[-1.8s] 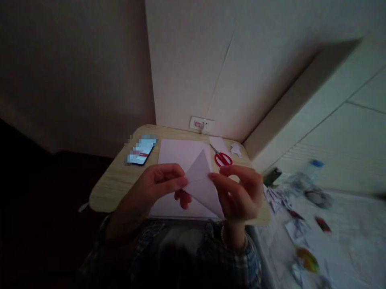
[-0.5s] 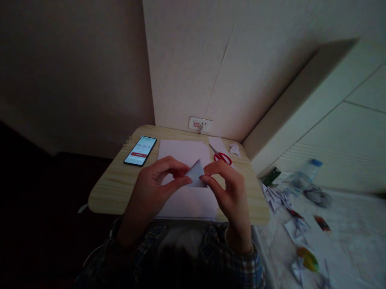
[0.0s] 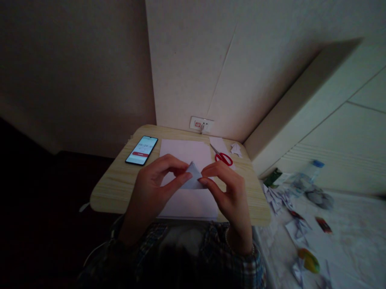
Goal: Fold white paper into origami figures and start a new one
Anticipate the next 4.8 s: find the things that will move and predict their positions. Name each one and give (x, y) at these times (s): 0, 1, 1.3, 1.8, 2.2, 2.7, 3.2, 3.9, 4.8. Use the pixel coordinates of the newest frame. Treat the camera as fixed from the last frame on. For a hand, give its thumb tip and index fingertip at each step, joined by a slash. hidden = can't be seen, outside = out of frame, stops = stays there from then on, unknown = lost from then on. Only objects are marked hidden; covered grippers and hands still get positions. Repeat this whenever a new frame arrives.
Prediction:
white origami paper: (193, 178) (189, 179) (189, 179) (196, 170) (202, 168) (199, 167) (202, 167) (198, 171) (201, 165)
left hand: (190, 174)/(188, 175) (187, 167)/(187, 171) (188, 169)/(189, 168) (194, 172)/(192, 176) (191, 173)/(185, 178) (189, 165)/(189, 167) (197, 169)/(198, 153) (198, 174)/(198, 157) (198, 178)/(199, 156)
right hand: (199, 177)/(199, 184) (196, 179)/(195, 186) (198, 177)/(197, 185) (201, 172)/(200, 177) (208, 170)/(209, 178) (206, 173)/(207, 175) (197, 175)/(206, 174) (194, 178)/(203, 178) (208, 171)/(215, 156)

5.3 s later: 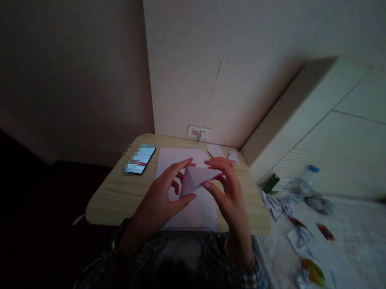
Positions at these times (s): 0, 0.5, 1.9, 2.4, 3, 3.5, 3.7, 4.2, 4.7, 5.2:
white origami paper: (196, 179) (190, 188) (188, 185) (192, 184) (206, 184) (198, 184) (200, 186) (192, 192) (188, 189) (185, 193)
left hand: (193, 191)/(193, 160) (197, 199)/(197, 166) (195, 188)/(201, 166) (203, 201)/(197, 163) (194, 188)/(196, 188) (191, 188)/(190, 192) (194, 190)/(196, 188) (188, 178)/(183, 194) (188, 183)/(185, 189) (192, 187)/(188, 189)
right hand: (202, 179)/(205, 165) (205, 180)/(203, 178) (194, 182)/(190, 176) (203, 181)/(204, 184) (218, 174)/(223, 180) (219, 175)/(219, 165) (210, 176)/(212, 176) (205, 183)/(201, 181) (192, 197)/(195, 186) (197, 191)/(196, 191)

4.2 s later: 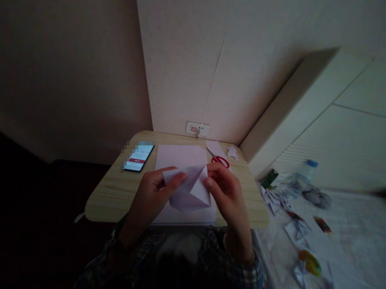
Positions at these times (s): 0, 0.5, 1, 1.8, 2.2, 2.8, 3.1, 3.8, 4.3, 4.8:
white origami paper: (189, 187) (186, 185) (183, 189) (186, 185) (183, 178) (184, 175) (185, 172) (181, 171) (188, 183) (190, 190)
left hand: (186, 174)/(181, 189) (186, 178)/(183, 185) (190, 183)/(186, 184) (185, 178)/(182, 190) (182, 168)/(182, 178) (186, 172)/(187, 175) (187, 173)/(189, 174) (183, 171)/(179, 166) (191, 183)/(186, 181) (193, 190)/(186, 192)
right hand: (202, 178)/(199, 176) (190, 192)/(193, 181) (195, 186)/(194, 186) (193, 187)/(199, 167) (193, 184)/(197, 175) (193, 180)/(193, 181) (196, 177)/(196, 181) (197, 177)/(202, 188) (204, 173)/(209, 188) (210, 174)/(210, 184)

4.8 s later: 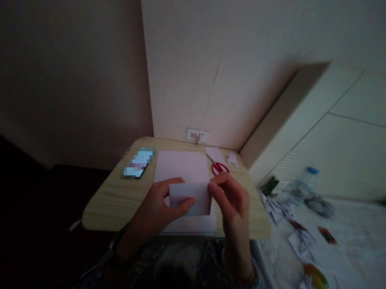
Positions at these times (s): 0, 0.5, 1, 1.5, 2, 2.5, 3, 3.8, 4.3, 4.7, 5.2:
white origami paper: (191, 198) (182, 183) (183, 184) (189, 191) (185, 176) (189, 175) (188, 180) (188, 184) (192, 185) (191, 188) (188, 187)
left hand: (193, 199)/(186, 201) (186, 184)/(184, 181) (184, 184)/(178, 173) (181, 179)/(177, 161) (165, 165)/(176, 158) (184, 179)/(180, 171) (180, 178)/(180, 177) (181, 178)/(182, 171) (174, 186)/(182, 173) (176, 176)/(179, 174) (169, 170)/(175, 166)
right hand: (210, 182)/(210, 193) (202, 183)/(204, 192) (193, 190)/(193, 192) (208, 183)/(200, 183) (202, 183)/(194, 183) (200, 181)/(200, 176) (195, 184)/(198, 169) (199, 185)/(204, 166) (215, 174)/(211, 170) (214, 175)/(206, 176) (192, 193)/(198, 171)

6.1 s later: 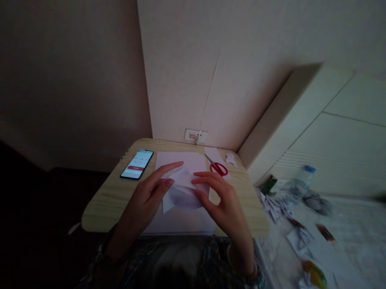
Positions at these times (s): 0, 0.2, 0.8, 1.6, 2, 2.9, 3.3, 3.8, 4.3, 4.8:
white origami paper: (186, 190) (190, 192) (204, 193) (196, 180) (186, 185) (193, 199) (191, 202) (193, 200) (185, 182) (184, 181)
left hand: (174, 177)/(181, 164) (180, 183)/(181, 164) (177, 199)/(191, 190) (180, 185)/(187, 182) (175, 183)/(182, 179) (175, 188)/(185, 166) (187, 195)/(188, 179) (179, 192)/(195, 195) (180, 186)/(183, 170) (179, 182)/(184, 166)
right hand: (196, 191)/(192, 183) (207, 182)/(201, 186) (226, 173)/(221, 174) (204, 182)/(202, 171) (194, 189)/(191, 191) (211, 182)/(208, 186) (204, 185)/(200, 190) (209, 181)/(211, 175) (207, 181)/(211, 181) (208, 181)/(206, 188)

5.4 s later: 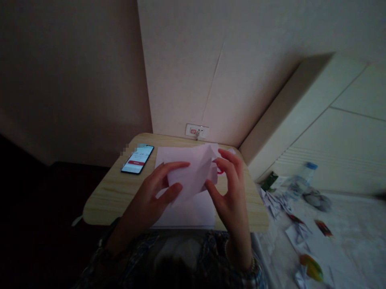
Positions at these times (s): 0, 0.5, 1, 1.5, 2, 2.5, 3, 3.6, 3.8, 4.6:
white origami paper: (192, 173) (190, 169) (196, 169) (192, 171) (191, 171) (187, 194) (179, 174) (182, 175) (186, 179) (190, 177)
right hand: (208, 177)/(213, 159) (212, 172)/(212, 175) (218, 171)/(229, 166) (204, 180)/(206, 165) (203, 178)/(202, 167) (209, 171)/(210, 181) (212, 173)/(208, 182) (202, 179)/(200, 177) (200, 182)/(197, 183) (213, 172)/(217, 171)

